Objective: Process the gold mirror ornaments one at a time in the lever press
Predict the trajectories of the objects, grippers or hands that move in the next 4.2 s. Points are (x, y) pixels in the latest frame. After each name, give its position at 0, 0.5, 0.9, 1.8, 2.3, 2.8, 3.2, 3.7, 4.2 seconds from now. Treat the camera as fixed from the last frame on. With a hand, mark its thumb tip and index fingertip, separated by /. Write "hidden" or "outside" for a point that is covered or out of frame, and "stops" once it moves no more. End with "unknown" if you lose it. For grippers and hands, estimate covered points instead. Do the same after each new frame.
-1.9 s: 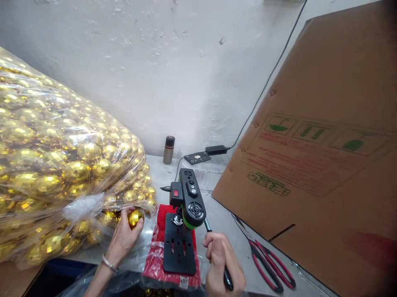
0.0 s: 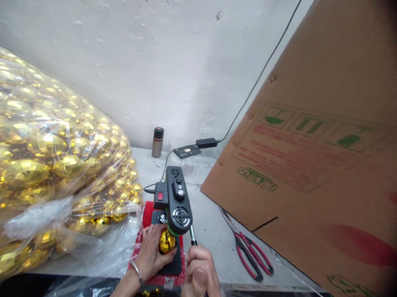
gold mirror ball ornament: (167, 242) (167, 241) (166, 240) (167, 238) (162, 253) hidden hidden hidden hidden
gold mirror ball ornament: hidden hidden hidden hidden hidden hidden (129, 237) (152, 236) (167, 241)
metal press lever with black grip: (198, 262) (196, 264) (197, 266) (193, 264) (207, 258) (201, 263) (204, 262) (210, 260) (209, 263)
left hand: (173, 249)/(169, 233) (173, 248)/(169, 232) (172, 247)/(168, 233) (171, 245)/(168, 232) (167, 265)/(164, 241) (128, 212)/(130, 204) (134, 235)/(128, 225) (158, 238)/(151, 225) (169, 248)/(165, 232)
right hand: (203, 268)/(184, 280) (202, 268)/(183, 278) (201, 267)/(182, 276) (195, 270)/(179, 275) (204, 242)/(192, 262) (199, 253)/(189, 275) (200, 251)/(191, 273) (203, 242)/(195, 267) (201, 247)/(192, 266)

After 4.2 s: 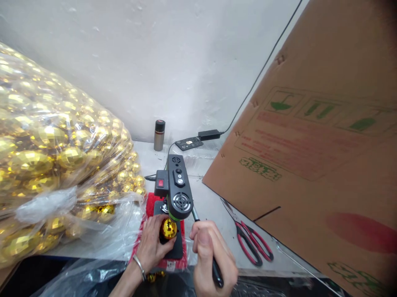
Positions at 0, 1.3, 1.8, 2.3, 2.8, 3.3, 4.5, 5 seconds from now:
gold mirror ball ornament: hidden hidden hidden hidden (136, 216) (165, 228) (169, 229) (169, 227)
metal press lever with black grip: (207, 246) (196, 250) (204, 240) (201, 246) (207, 242) (206, 244) (196, 247) (195, 246)
left hand: (171, 235)/(167, 221) (170, 236)/(170, 220) (170, 240)/(170, 219) (139, 196)/(140, 193) (132, 210)/(136, 208) (168, 235)/(164, 219) (171, 235)/(168, 223) (170, 235)/(170, 219)
right hand: (199, 232)/(190, 248) (199, 251)/(184, 259) (201, 224)/(188, 241) (200, 232)/(189, 254) (203, 225)/(194, 252) (202, 229)/(192, 250) (201, 249)/(182, 261) (199, 249)/(183, 260)

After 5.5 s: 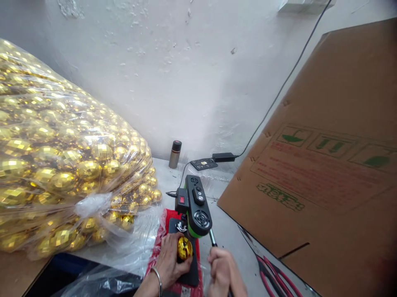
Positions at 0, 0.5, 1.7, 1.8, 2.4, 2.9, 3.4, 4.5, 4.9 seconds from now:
gold mirror ball ornament: (184, 248) outside hidden hidden hidden hidden hidden hidden hidden
gold mirror ball ornament: hidden hidden (158, 243) (163, 244) (179, 251) (183, 250) stops
metal press lever with black grip: (221, 265) (225, 263) (230, 258) (230, 258) (230, 258) (221, 263) (219, 265) (217, 268) (211, 270)
left hand: (186, 259)/(184, 237) outside/(167, 284) (157, 235)/(155, 229) (165, 239)/(161, 228) (180, 259)/(178, 239) (185, 257)/(184, 243) stops
right hand: (221, 252)/(210, 271) (221, 248)/(212, 269) (225, 241)/(215, 263) (226, 241)/(216, 263) (227, 241)/(217, 264) (223, 258)/(210, 280) (222, 267)/(205, 280) (222, 269)/(204, 277) (216, 271)/(200, 278)

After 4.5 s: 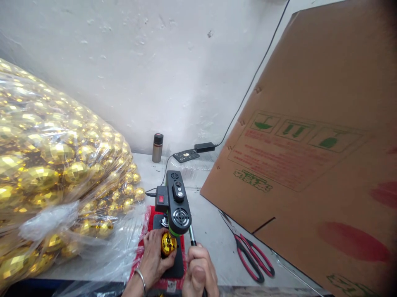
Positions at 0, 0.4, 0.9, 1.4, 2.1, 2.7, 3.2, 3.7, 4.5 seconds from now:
gold mirror ball ornament: hidden hidden hidden hidden (139, 238) (163, 246) (166, 243) (169, 247) (169, 246)
metal press lever with black grip: (197, 262) (192, 264) (206, 252) (200, 257) (207, 252) (206, 255) (206, 255) (198, 257) (197, 260)
left hand: (170, 250)/(168, 236) (171, 249)/(168, 236) (168, 258)/(163, 240) (128, 208)/(130, 197) (144, 236)/(138, 227) (167, 252)/(163, 234) (173, 249)/(169, 232) (173, 254)/(171, 237) (173, 253)/(171, 237)
right hand: (201, 263)/(184, 274) (197, 265)/(181, 274) (202, 239)/(191, 258) (200, 247)/(191, 274) (203, 234)/(194, 260) (204, 240)/(194, 262) (203, 238)/(194, 264) (202, 258)/(186, 276) (201, 264)/(184, 276)

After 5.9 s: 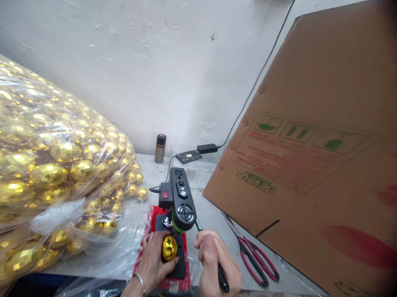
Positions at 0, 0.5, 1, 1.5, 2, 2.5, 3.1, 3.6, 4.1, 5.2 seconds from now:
gold mirror ball ornament: (142, 195) (142, 195) (150, 215) (161, 241) (171, 242) (172, 242) (172, 243) (173, 242) (173, 243) hidden
metal press lever with black grip: (211, 252) (209, 254) (208, 255) (212, 254) (210, 255) (201, 259) (201, 260) (200, 260) (194, 262) (203, 259)
left hand: (171, 260)/(170, 240) (139, 204)/(143, 196) unknown

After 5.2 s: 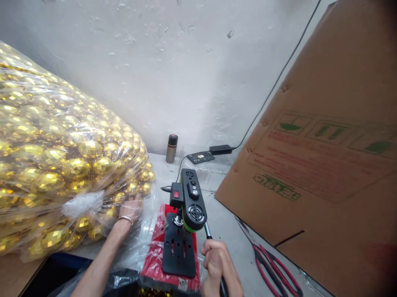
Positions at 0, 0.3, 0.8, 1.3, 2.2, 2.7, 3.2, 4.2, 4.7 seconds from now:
gold mirror ball ornament: hidden (136, 221) (166, 236) (175, 242) (180, 244) (181, 244) (181, 244) (174, 275) hidden
metal press lever with black grip: (215, 258) (222, 253) (224, 252) (224, 254) (213, 259) (212, 259) (211, 259) (222, 255) (215, 259)
left hand: (145, 203)/(145, 196) (138, 217)/(139, 211) (165, 231)/(163, 226) (178, 248)/(172, 230) (186, 251)/(180, 237) (185, 251)/(180, 238) (185, 250)/(180, 237) (178, 275)/(174, 257) (138, 212)/(143, 208)
right hand: (213, 249)/(201, 271) (219, 237)/(208, 260) (218, 234)/(210, 258) (216, 238)/(208, 258) (213, 258)/(200, 276) unknown

